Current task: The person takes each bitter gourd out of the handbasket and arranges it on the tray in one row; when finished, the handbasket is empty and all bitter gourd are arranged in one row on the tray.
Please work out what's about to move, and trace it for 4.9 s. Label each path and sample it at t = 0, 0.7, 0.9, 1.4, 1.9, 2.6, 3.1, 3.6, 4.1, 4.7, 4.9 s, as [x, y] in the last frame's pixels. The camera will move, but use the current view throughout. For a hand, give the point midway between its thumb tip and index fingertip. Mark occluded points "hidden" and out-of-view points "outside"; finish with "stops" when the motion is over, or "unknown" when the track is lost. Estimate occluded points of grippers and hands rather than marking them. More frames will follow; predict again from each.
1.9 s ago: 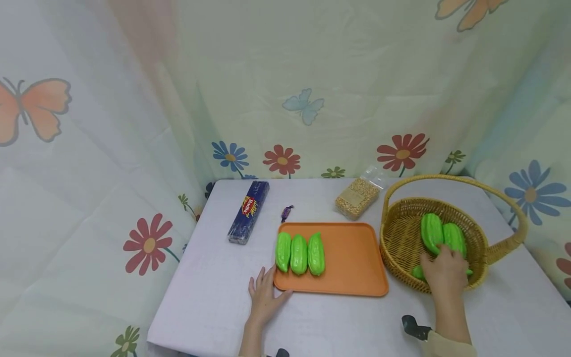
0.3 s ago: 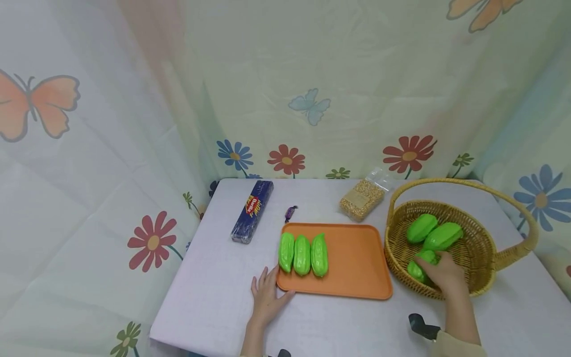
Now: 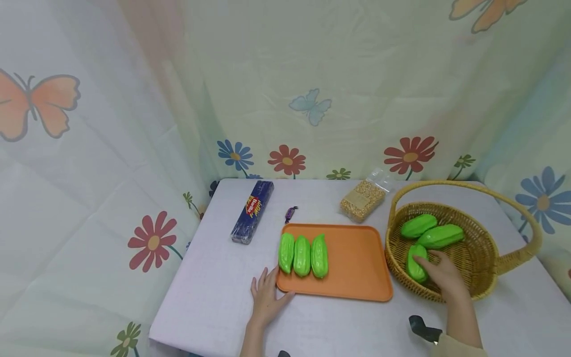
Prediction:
green bitter gourd: [418, 263] [419, 251] [415, 249] [393, 241] [369, 242] [346, 255] [340, 256] stops
right hand: [437, 252] [440, 245] [437, 243] [416, 235] [387, 235] [363, 246] [355, 248] [351, 248] [353, 247] [360, 241] [364, 233]

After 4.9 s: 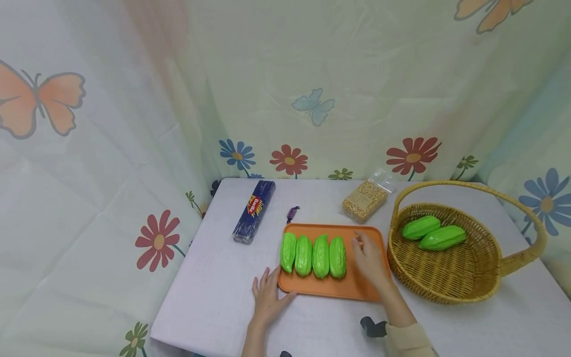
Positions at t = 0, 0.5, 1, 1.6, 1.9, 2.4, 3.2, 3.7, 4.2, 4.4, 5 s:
green bitter gourd: [443, 238] [443, 238] [443, 238] [443, 238] [443, 238] [440, 238] [440, 238] [439, 225] [437, 212] [435, 210] [421, 222]
right hand: [366, 234] [384, 220] [417, 209] [456, 205] [467, 211] [472, 223] [463, 230] unknown

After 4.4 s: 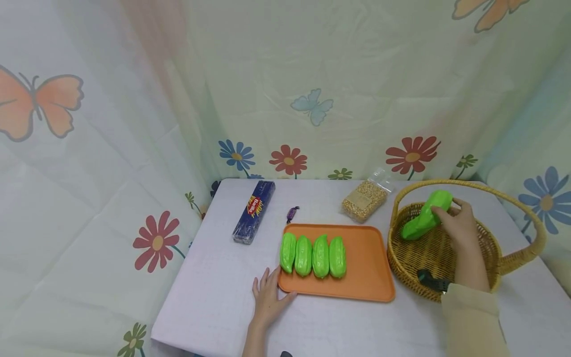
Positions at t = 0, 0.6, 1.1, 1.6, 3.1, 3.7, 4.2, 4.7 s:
green bitter gourd: [434, 209] [421, 221] [400, 234] [378, 239] [355, 257] stops
right hand: [458, 200] [446, 214] [421, 224] [396, 229] [369, 247] [370, 247] [372, 246] [382, 232]

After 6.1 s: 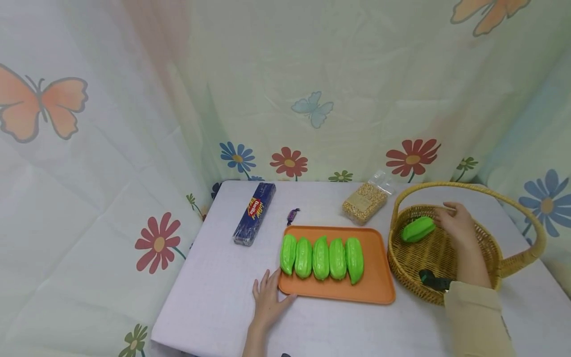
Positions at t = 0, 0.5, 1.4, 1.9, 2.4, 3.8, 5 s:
green bitter gourd: [418, 229] [418, 229] [413, 234] [415, 226] [421, 215] [394, 244] [372, 258]
right hand: [453, 203] [452, 216] [431, 225] [436, 218] [442, 206] [414, 231] [390, 246]

